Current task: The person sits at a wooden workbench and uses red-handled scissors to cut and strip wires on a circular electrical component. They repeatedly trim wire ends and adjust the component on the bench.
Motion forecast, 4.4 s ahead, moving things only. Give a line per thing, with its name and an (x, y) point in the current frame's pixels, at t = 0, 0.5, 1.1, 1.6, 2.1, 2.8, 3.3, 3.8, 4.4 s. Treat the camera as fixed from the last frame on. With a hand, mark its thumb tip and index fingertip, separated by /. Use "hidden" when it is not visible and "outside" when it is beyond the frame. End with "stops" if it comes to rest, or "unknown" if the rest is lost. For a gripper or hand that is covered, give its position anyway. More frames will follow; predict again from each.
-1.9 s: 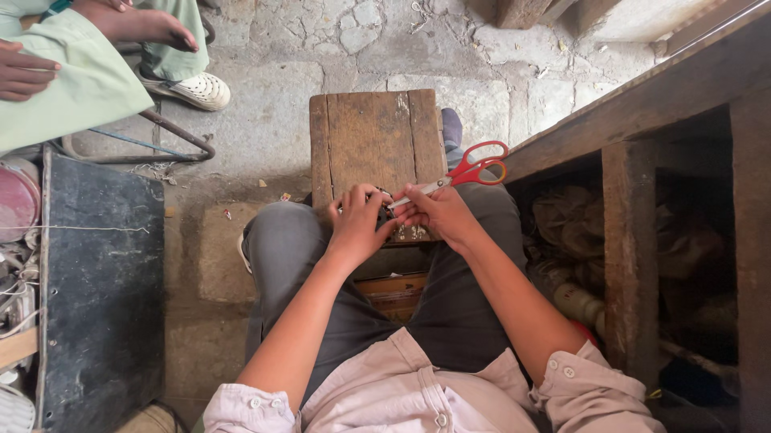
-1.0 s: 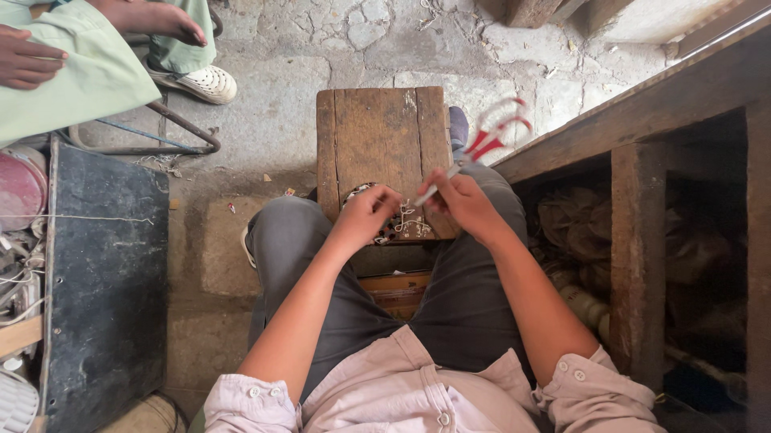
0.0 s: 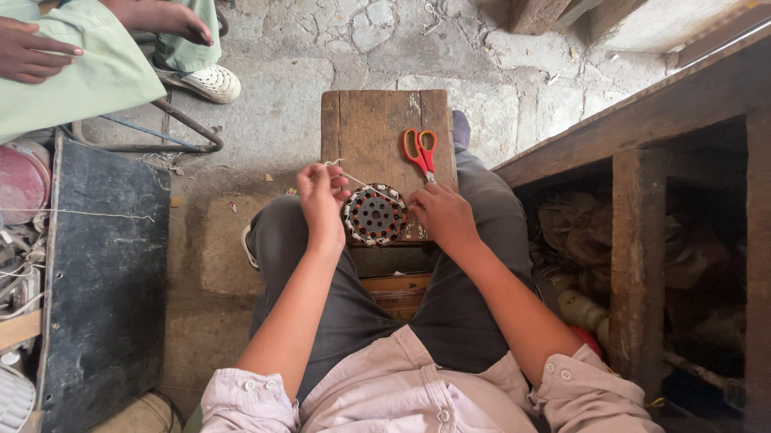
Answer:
round motor stator: (375, 215) (368, 211) (369, 208) (369, 206) (366, 204) (364, 200) (370, 200) (367, 197) (365, 194)
white string: (353, 178) (336, 183) (352, 182) (394, 182) (364, 172) (358, 163) (364, 162) (361, 159) (357, 157)
left hand: (321, 167)/(324, 165) (396, 205)/(391, 182) (387, 190)/(378, 192) (391, 182)/(377, 167) (368, 176)/(346, 148) (397, 212)/(393, 200) (407, 215)/(399, 202) (402, 215)/(397, 203) (400, 215)/(394, 202)
right hand: (411, 208)/(414, 202) (399, 206)/(400, 197) (401, 202)/(403, 198) (412, 192)/(415, 188) (406, 194)/(410, 192) (398, 195)/(398, 185) (406, 194)/(409, 186) (405, 193)/(407, 185) (401, 192)/(403, 184)

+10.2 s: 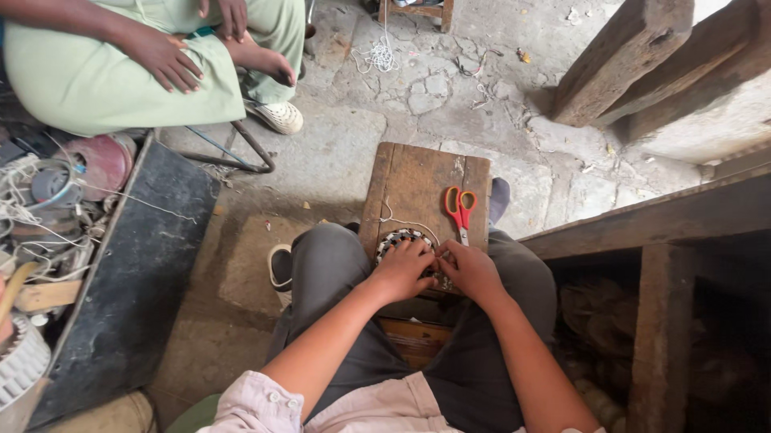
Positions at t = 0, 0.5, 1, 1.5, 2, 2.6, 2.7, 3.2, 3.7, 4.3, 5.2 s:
red-handled scissors: (461, 218) (461, 218) (461, 218) (461, 218) (461, 218) (457, 214) (454, 214) (456, 201) (442, 210) (497, 193) (442, 204)
left hand: (433, 285)/(430, 266) (432, 285)/(429, 269) (432, 284)/(428, 270) (433, 285)/(429, 271) (430, 284)/(427, 267) (431, 285)/(430, 268) (432, 279)/(429, 265) (444, 264)/(433, 262) (434, 267)/(424, 261) (441, 251)/(431, 253) (434, 266)/(435, 254)
right hand: (439, 262)/(441, 255) (438, 262)/(441, 255) (439, 263)/(441, 256) (440, 262)/(440, 255) (440, 258)/(441, 248) (452, 247)/(463, 234) (449, 246)/(451, 242) (441, 245)/(442, 241) (430, 253)/(426, 250) (470, 228)/(472, 219) (433, 250)/(431, 242)

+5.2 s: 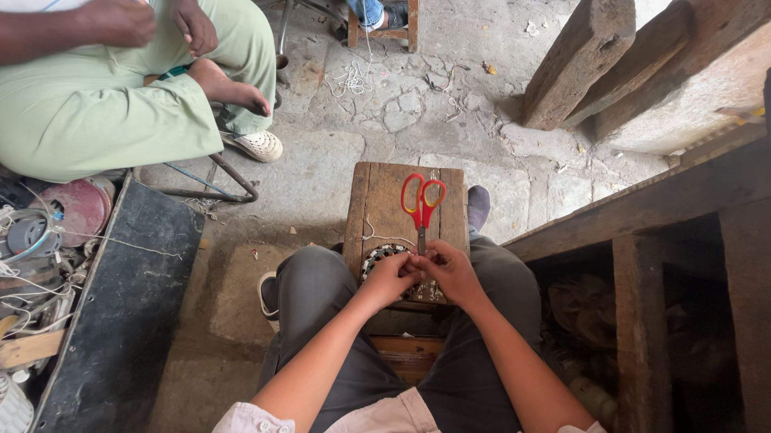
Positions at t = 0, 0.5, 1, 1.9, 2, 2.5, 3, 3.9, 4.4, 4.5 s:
red-handled scissors: (422, 216) (417, 219) (411, 224) (478, 194) (442, 204) (465, 242) (457, 239) stops
left hand: (421, 277)/(421, 265) (421, 280)/(411, 260) (421, 285)/(412, 264) (421, 265)/(415, 263) (424, 272)/(417, 266) (425, 272)/(415, 262) (413, 256)/(407, 255) (414, 258)/(408, 255) stops
right hand: (417, 261)/(415, 254) (416, 265)/(411, 257) (412, 270)/(404, 261) (455, 231)/(446, 226) (434, 242)/(427, 239) (431, 243)/(423, 239) (424, 248)/(414, 239) stops

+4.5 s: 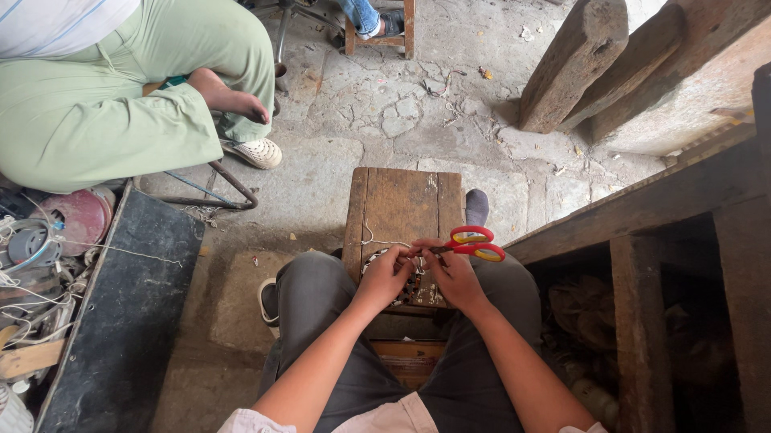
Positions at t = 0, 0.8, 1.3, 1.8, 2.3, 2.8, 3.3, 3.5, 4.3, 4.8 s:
red-handled scissors: (458, 247) (466, 268) (466, 260) (470, 257) (472, 255) (476, 249) (476, 248) (475, 244) (457, 253) (466, 253)
left hand: (414, 263)/(412, 257) (409, 257)/(416, 248) (408, 255)/(416, 248) (407, 254)/(416, 251) (406, 254)/(415, 253) (408, 254)/(414, 257) (413, 257)/(413, 259) (411, 259)/(412, 264) (404, 251)/(404, 256) (411, 257)/(414, 261)
right hand: (426, 252)/(415, 245) (425, 254)/(417, 247) (421, 257)/(422, 247) (422, 255)/(425, 250) (423, 255)/(429, 254) (425, 257)/(427, 252) (423, 257)/(427, 249) (425, 258)/(426, 248) (413, 267)/(412, 251) (417, 266)/(418, 253)

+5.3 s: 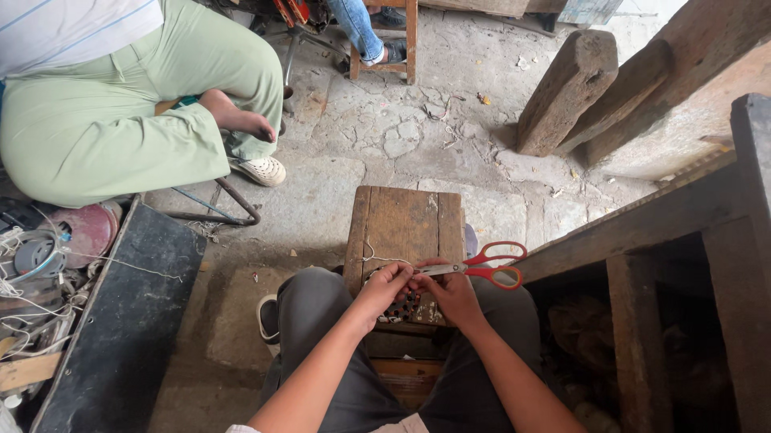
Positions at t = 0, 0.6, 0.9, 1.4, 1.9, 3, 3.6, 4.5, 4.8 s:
right hand: (420, 277)/(416, 270) (427, 269)/(425, 264) (427, 269)/(425, 265) (426, 270)/(424, 266) (422, 271)/(417, 265) (434, 263)/(426, 257) (434, 264)/(427, 260) stops

